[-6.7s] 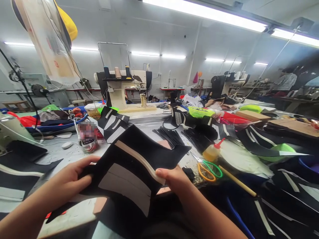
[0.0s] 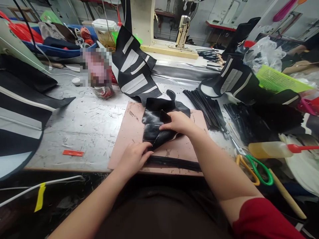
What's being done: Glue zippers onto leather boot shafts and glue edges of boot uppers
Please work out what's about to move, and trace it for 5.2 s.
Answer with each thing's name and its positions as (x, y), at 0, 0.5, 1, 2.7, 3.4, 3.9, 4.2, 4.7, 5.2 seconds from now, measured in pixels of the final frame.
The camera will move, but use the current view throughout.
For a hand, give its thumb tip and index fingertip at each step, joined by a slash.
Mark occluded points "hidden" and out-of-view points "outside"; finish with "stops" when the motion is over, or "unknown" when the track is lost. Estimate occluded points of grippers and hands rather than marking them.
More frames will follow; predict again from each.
black leather boot upper: (160, 124) (161, 124) (160, 124) (166, 133) (167, 134) (167, 133) (167, 132) stops
left hand: (150, 151)/(151, 147) (149, 150)/(151, 146) (149, 150)/(150, 147) (143, 168)/(146, 167) (155, 173)/(158, 161) (161, 179)/(166, 166) (163, 180)/(168, 166) (168, 179)/(174, 166) (179, 183)/(186, 167)
right hand: (160, 128)/(165, 125) (160, 128)/(164, 124) (161, 128)/(164, 125) (171, 154)/(173, 147) (172, 154)/(172, 145) unknown

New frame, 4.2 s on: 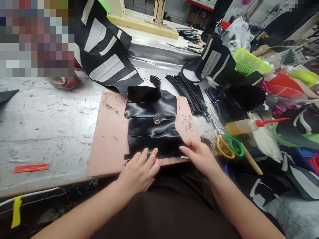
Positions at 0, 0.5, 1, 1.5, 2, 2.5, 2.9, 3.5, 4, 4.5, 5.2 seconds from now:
black leather boot upper: (153, 125) (152, 123) (152, 123) (152, 121) (151, 119) (152, 120) (151, 121) (151, 120) (154, 119) (155, 118) (156, 122)
black zipper: (162, 155) (161, 153) (157, 153) (154, 153) (154, 152) (155, 152) (156, 150) (156, 149) (150, 151) (152, 150) (154, 154)
scissors with yellow and green handles: (224, 138) (224, 138) (224, 138) (224, 138) (224, 134) (218, 192) (192, 177) (193, 177) (206, 159) (220, 144) (218, 137)
left hand: (153, 175)/(157, 161) (159, 173)/(163, 159) (169, 174)/(175, 157) (172, 174)/(180, 152) (172, 173)/(176, 156) (175, 176)/(177, 154) (175, 175)/(178, 153) (174, 176)/(177, 153) (173, 170)/(175, 153) (173, 168)/(179, 148) (181, 152)/(177, 154)
right hand: (179, 148)/(182, 151) (178, 146)/(183, 149) (179, 146)/(184, 149) (185, 148)/(189, 147) (233, 146)/(231, 135) (212, 187)/(207, 173) (187, 171)/(181, 169) (195, 171)/(185, 170) (208, 163)/(212, 149) (229, 147)/(232, 139) (187, 151)/(183, 153)

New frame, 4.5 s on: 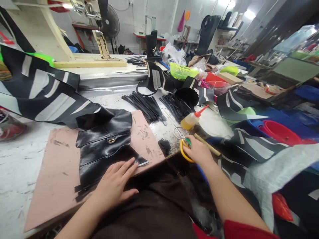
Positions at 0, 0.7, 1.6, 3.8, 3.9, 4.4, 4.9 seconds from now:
black leather boot upper: (106, 144) (106, 148) (104, 149) (123, 188) (101, 196) (121, 169) (114, 170)
black zipper: (110, 177) (110, 180) (104, 183) (90, 174) (92, 162) (97, 151) (94, 156)
left hand: (135, 187)/(137, 164) (135, 169)/(134, 171) (134, 171)/(135, 173) outside/(3, 230) (62, 175)/(59, 175) (81, 165)/(78, 164) (77, 170)/(76, 169)
right hand: (185, 146)/(187, 138) (142, 165)/(140, 168) (141, 171)/(138, 173) (142, 169)/(133, 159) (139, 164)/(131, 159) (135, 198)/(129, 178) (139, 191)/(125, 175)

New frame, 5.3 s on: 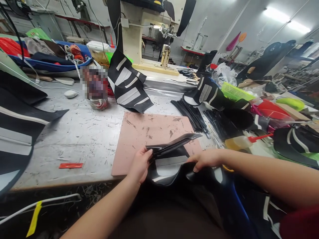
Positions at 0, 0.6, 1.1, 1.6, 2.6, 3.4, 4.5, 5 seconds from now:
black leather boot upper: (174, 163) (176, 165) (174, 161) (172, 161) (169, 163) (168, 162) stops
black zipper: (169, 147) (172, 145) (175, 152) (170, 162) (168, 166) (165, 164) stops
left hand: (156, 149)/(154, 149) (157, 147)/(155, 147) (158, 150)/(153, 151) (152, 158)/(151, 158) (148, 169)/(148, 170) (142, 177)/(145, 181) (145, 175)/(148, 177) (148, 179)/(151, 174)
right hand: (197, 172)/(186, 172) (206, 192)/(199, 186) (172, 181)/(167, 179) (162, 171)/(163, 170) (159, 172)/(161, 175) (156, 169)/(161, 171) (154, 167)/(159, 169) (163, 163)/(166, 166)

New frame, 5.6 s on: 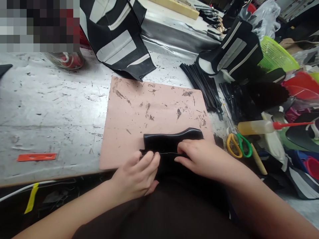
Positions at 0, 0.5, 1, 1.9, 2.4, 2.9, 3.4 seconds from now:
black leather boot upper: (172, 150) (169, 149) (168, 150) (169, 147) (168, 146) stops
left hand: (156, 177)/(156, 163) (152, 170)/(158, 164) (159, 171)/(162, 164) (167, 166)/(176, 156) (169, 170)/(180, 159) (171, 166)/(178, 162) (181, 166)/(190, 159)
right hand: (176, 158)/(181, 157) (175, 153)/(178, 157) (174, 154)/(175, 156) (184, 151)/(188, 157) (186, 153)/(196, 157) (199, 155)/(202, 161) (199, 154)/(198, 157)

